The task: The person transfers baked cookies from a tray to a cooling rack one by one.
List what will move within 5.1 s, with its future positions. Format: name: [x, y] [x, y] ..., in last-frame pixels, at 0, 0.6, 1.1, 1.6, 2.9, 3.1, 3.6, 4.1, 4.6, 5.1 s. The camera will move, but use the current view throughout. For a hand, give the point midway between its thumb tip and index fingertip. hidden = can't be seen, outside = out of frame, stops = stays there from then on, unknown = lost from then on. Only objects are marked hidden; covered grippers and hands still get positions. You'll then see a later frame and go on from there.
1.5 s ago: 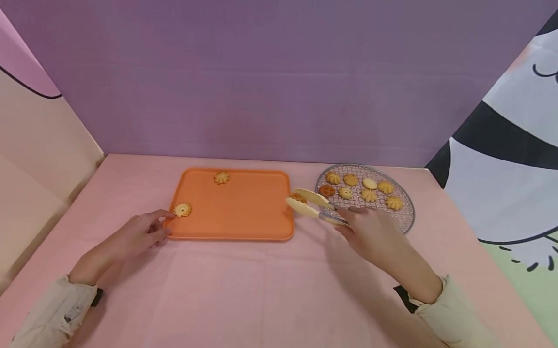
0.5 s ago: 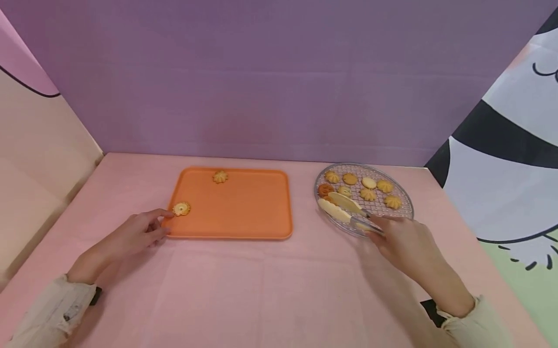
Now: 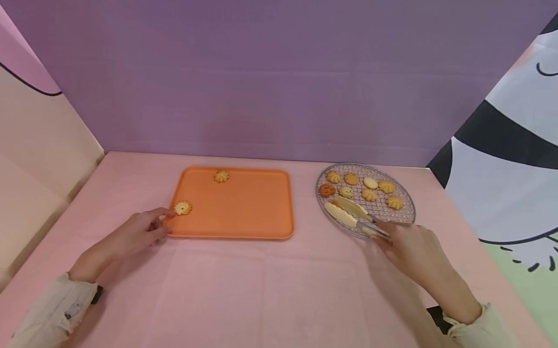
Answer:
metal tongs with cream tips: [357, 219] [359, 217] [350, 209] [323, 210] [237, 216] [231, 213] [219, 211] [210, 213] [211, 212] [218, 211]
right hand: [381, 229] [383, 227] [371, 221] [343, 219] [261, 221] [254, 219] [239, 214] [235, 217] [236, 218] [244, 218]

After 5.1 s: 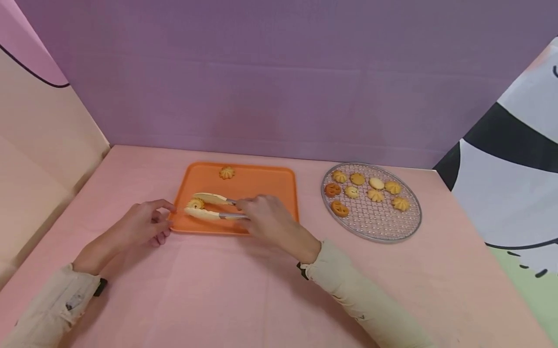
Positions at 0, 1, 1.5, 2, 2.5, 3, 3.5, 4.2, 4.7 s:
metal tongs with cream tips: [224, 209] [267, 215] [287, 217] [308, 220] [325, 221] [350, 222] [386, 221] [389, 223] [392, 223]
pale round cookie with dark dots: [195, 205] [235, 208] [256, 206] [276, 207] [294, 208] [321, 205] [356, 201] [363, 207] [362, 209]
right hand: [250, 216] [290, 222] [311, 227] [332, 231] [349, 235] [375, 237] [406, 232] [413, 233] [413, 232]

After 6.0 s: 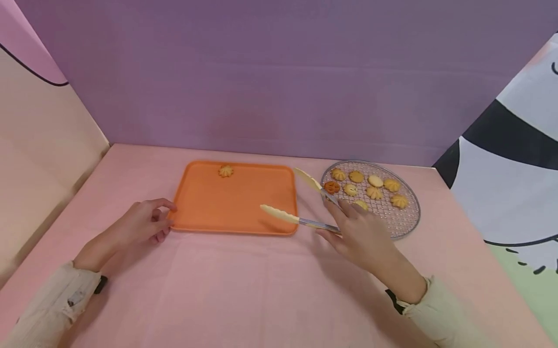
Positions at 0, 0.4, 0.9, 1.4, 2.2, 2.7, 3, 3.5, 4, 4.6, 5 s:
metal tongs with cream tips: [310, 206] [279, 202] [265, 196] [258, 191] [243, 188] [243, 185] [248, 184] [263, 181] [280, 189] [303, 202] [334, 213]
golden flower-shaped cookie: [226, 171] [226, 171] [226, 171] [226, 171] [226, 171] [233, 171] [234, 171] [238, 174] [250, 182] [271, 192] [299, 198]
right hand: [330, 216] [299, 207] [290, 204] [281, 201] [262, 204] [255, 200] [268, 194] [283, 185] [302, 194] [329, 209] [358, 221]

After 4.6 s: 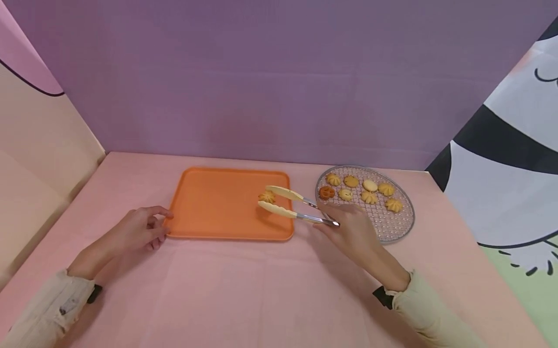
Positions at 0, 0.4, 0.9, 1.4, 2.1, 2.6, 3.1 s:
metal tongs with cream tips: [299, 207] [329, 217] [372, 220] [406, 229] [417, 237] [417, 238] [381, 247]
golden flower-shaped cookie: [267, 197] [295, 203] [337, 202] [369, 205] [382, 216] stops
right hand: [324, 214] [353, 225] [394, 232] [425, 242] [436, 249] [436, 248] [402, 258]

